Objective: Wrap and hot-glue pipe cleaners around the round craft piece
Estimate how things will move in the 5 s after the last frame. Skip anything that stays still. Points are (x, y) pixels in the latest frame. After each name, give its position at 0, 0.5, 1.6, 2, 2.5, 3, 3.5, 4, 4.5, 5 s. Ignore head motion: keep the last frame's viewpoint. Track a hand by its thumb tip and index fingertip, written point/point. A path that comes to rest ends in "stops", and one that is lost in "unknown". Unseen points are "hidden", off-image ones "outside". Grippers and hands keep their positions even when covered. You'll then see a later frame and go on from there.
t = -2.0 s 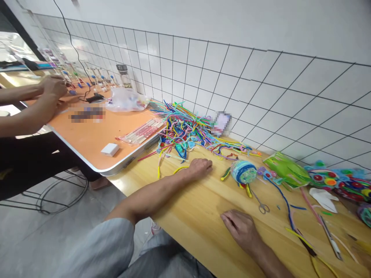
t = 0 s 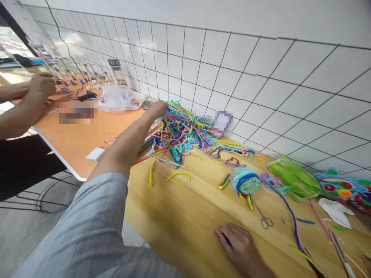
dark blue pipe cleaner: (291, 212) (291, 212) (291, 212) (291, 212) (291, 212) (291, 212) (279, 195) (278, 194) (311, 210) (234, 225)
short light blue pipe cleaner: hidden hidden hidden (175, 248) (182, 250) (220, 259) (261, 268) outside stops
pale pink pipe cleaner: hidden hidden hidden hidden hidden hidden hidden hidden (322, 208) (230, 229)
right hand: (219, 229)/(218, 237) (219, 228)/(218, 237) (218, 229)/(216, 237) (218, 230)/(217, 237) (218, 229)/(217, 237) (213, 228)/(212, 226) (284, 207)/(277, 213) (290, 207)/(286, 205) (323, 208)/(321, 208) (258, 229)/(245, 225)

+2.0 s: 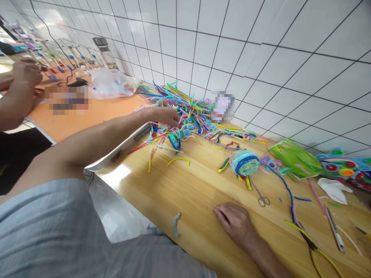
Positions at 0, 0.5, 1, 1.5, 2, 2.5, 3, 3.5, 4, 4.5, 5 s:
dark blue pipe cleaner: (289, 193) (289, 193) (289, 193) (279, 176) (278, 176) (310, 189) (233, 204) (249, 202) (251, 212) (248, 210) (250, 196)
short light blue pipe cleaner: (176, 224) (184, 226) (219, 232) (257, 240) (298, 247) stops
pale pink pipe cleaner: hidden hidden hidden hidden hidden (323, 186) (228, 207) (264, 199) (296, 204) (280, 204) hidden
left hand: (179, 132)/(174, 131) (174, 221)/(172, 227) (276, 222)/(283, 202) (233, 204)/(230, 208) (229, 210)/(226, 214) (233, 209)/(229, 213) (238, 196)/(230, 213) (238, 202)/(224, 206) (235, 203)/(222, 206) (235, 202)/(223, 206) (234, 196)/(227, 202)
right hand: (217, 208)/(216, 215) (217, 208)/(216, 215) (212, 207)/(211, 206) (283, 186)/(276, 192) (289, 187)/(286, 185) (324, 186)/(321, 187) (256, 207)/(243, 204) (272, 204)/(266, 200) (300, 207)/(293, 206) (292, 212)/(290, 207) (268, 213)/(262, 214)

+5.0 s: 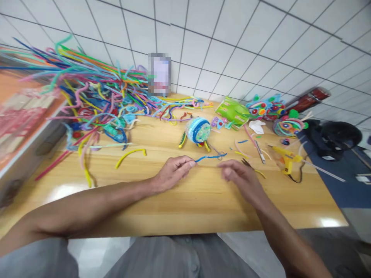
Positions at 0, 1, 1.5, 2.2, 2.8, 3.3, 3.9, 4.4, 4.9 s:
mint green pipe cleaner: hidden hidden (84, 56) (145, 91) (218, 135) (243, 171) (230, 180) (225, 165) (231, 188)
dark blue pipe cleaner: (210, 158) (226, 163) (241, 148) stops
left hand: (196, 165)/(192, 173) (202, 173)/(202, 165) (81, 50)/(82, 45) unknown
right hand: (224, 165)/(220, 168) (224, 155)/(223, 162) (247, 143)/(248, 151) (244, 145)/(245, 149) unknown

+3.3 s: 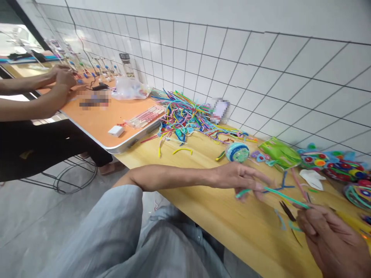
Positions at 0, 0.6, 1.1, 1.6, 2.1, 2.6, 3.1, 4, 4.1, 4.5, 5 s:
mint green pipe cleaner: (272, 192) (260, 208) (255, 192) (260, 201) (252, 181) (258, 179) (259, 175) (277, 159) (274, 162) (237, 170) (237, 170)
left hand: (264, 191)/(275, 188) (232, 206)/(228, 209) (226, 196)/(225, 198) (244, 189)/(244, 198) (238, 185)/(229, 189) (237, 177)/(230, 183) (233, 179)/(232, 185) (238, 155)/(241, 142) (237, 156)/(241, 143) (236, 165)/(240, 147) (235, 167)/(241, 148)
right hand: (298, 203)/(298, 210) (283, 209)/(280, 212) (285, 194)/(281, 195) (249, 186)/(238, 189) (257, 177)/(257, 175) (241, 191)/(246, 179) (238, 172)/(240, 184) (257, 156)/(257, 164) (253, 161)/(255, 170) (289, 197)/(293, 213) (338, 221)/(354, 241)

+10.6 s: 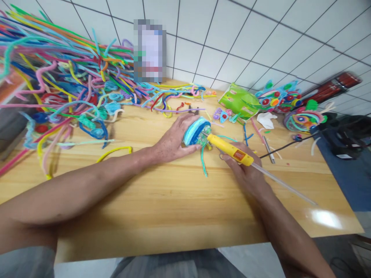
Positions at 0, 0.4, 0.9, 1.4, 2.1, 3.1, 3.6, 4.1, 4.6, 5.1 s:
yellow hot glue gun: (231, 151) (230, 151) (232, 150) (231, 152) (231, 150) (230, 150) (243, 146) (321, 152) (303, 159) (305, 159)
right hand: (223, 155)/(223, 151) (223, 155)/(223, 151) (224, 156)/(223, 153) (223, 156)/(223, 152) (224, 155)/(224, 152) (224, 155)/(225, 154) (232, 150)/(232, 150) (308, 152)/(301, 157) (295, 166)/(299, 169) (248, 158)/(247, 160)

